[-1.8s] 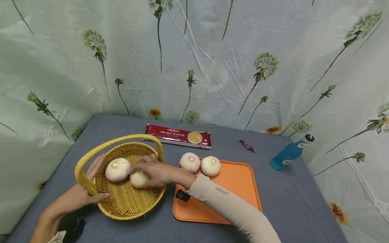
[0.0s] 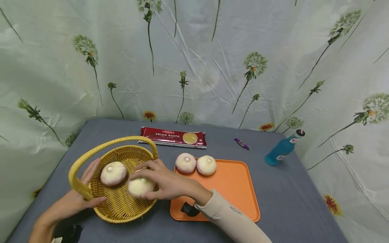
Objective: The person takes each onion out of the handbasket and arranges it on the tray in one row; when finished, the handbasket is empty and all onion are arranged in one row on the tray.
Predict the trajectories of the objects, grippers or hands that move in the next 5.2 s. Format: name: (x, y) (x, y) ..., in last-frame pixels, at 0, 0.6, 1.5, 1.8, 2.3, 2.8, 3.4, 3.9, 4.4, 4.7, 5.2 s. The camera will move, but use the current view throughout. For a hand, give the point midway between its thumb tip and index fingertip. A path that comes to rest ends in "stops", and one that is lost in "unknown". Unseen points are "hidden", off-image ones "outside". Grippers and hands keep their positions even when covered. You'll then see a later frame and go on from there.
peeled white-purple onion: (140, 186) (156, 178) (173, 171) (184, 167) (195, 166) (204, 165) (209, 165) (218, 163) (222, 163) (225, 162) (226, 164)
right hand: (132, 190) (148, 184) (167, 177) (178, 173) (189, 171) (198, 169) (205, 167) (213, 165) (219, 165) (221, 164) (223, 165)

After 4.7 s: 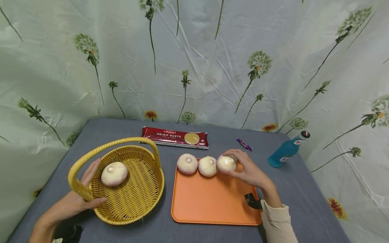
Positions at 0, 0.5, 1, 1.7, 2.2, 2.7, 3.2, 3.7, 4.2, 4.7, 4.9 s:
right hand: (223, 165) (225, 166) (225, 168) (224, 169) (223, 169) (223, 170) (223, 168) (211, 165) (192, 168) (173, 174) (166, 176)

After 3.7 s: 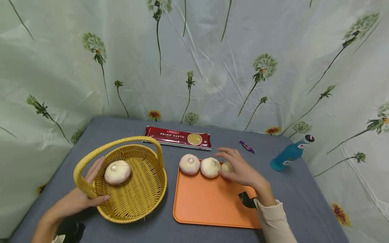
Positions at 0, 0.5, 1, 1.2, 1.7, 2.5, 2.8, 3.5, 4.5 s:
right hand: (215, 166) (195, 169) (176, 174) (169, 176) (149, 183) (116, 184) (111, 178) (111, 179) (114, 185)

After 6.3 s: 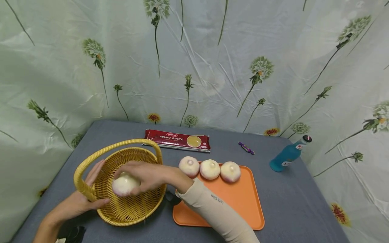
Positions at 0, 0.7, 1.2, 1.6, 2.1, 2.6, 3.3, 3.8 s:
peeled white-purple onion: (126, 184) (128, 186) (133, 186) (139, 185) (148, 184) (158, 183) (173, 179) (183, 177)
right hand: (120, 188) (121, 189) (126, 190) (132, 189) (139, 188) (150, 189) (164, 185) (174, 182)

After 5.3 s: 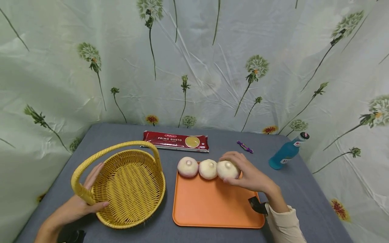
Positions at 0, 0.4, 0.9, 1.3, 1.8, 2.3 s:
peeled white-purple onion: (228, 170) (239, 169) (250, 166) (253, 167) (251, 169) (249, 171)
right hand: (220, 172) (232, 169) (245, 165) (247, 167) (246, 170) (243, 170)

